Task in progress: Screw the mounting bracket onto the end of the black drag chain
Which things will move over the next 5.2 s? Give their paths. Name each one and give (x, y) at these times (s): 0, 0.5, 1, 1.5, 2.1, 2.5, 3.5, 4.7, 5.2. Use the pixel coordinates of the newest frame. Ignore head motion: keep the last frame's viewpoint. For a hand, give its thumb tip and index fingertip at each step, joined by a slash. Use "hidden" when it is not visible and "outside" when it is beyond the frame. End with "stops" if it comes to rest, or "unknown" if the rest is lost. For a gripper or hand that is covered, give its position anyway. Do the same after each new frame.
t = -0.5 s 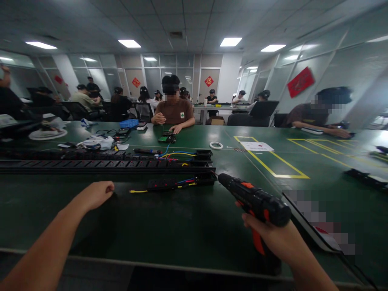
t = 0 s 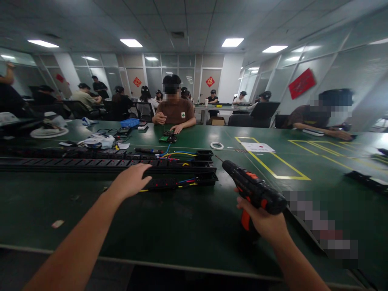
black and orange cordless drill: (252, 192) (248, 184) (241, 179) (241, 201) (237, 211) (236, 209) (233, 212) stops
left hand: (149, 178)/(150, 167) (201, 186)/(197, 178) (193, 180)/(186, 166) (196, 188)/(190, 176) (193, 190)/(195, 170) (195, 190)/(195, 171) (196, 190)/(194, 172) (195, 174)/(193, 181) (195, 175)/(193, 180)
right hand: (238, 198)/(237, 189) (236, 191)/(235, 182) (230, 186)/(225, 173) (234, 203)/(226, 201) (230, 219)/(220, 214) (230, 215)/(222, 212) (224, 210)/(217, 212) (223, 213)/(219, 215) (223, 213)/(219, 215)

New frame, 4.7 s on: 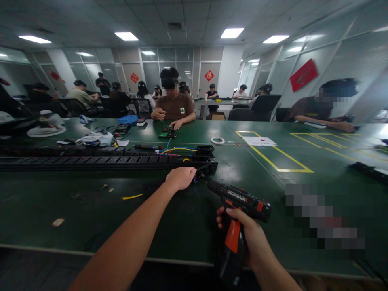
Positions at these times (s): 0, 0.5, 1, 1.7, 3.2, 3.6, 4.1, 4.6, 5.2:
black and orange cordless drill: (237, 208) (237, 206) (236, 206) (245, 211) (237, 202) (235, 206) (237, 209) stops
right hand: (226, 208)/(223, 209) (226, 208)/(222, 210) (227, 205)/(220, 207) (233, 212)/(227, 213) (227, 205)/(221, 202) (226, 208)/(220, 207) stops

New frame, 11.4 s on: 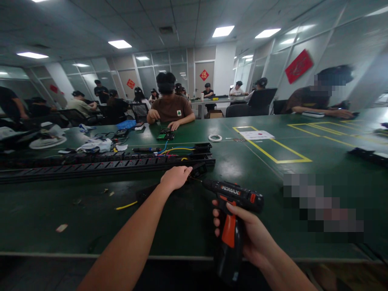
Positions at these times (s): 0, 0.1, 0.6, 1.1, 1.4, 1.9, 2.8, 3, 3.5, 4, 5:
right hand: (226, 205)/(216, 202) (226, 205)/(217, 202) (226, 202)/(218, 202) (221, 207)/(217, 206) (223, 206)/(217, 205) (222, 206)/(217, 206) (225, 212)/(219, 208) (224, 213)/(218, 209) (224, 211)/(218, 207) stops

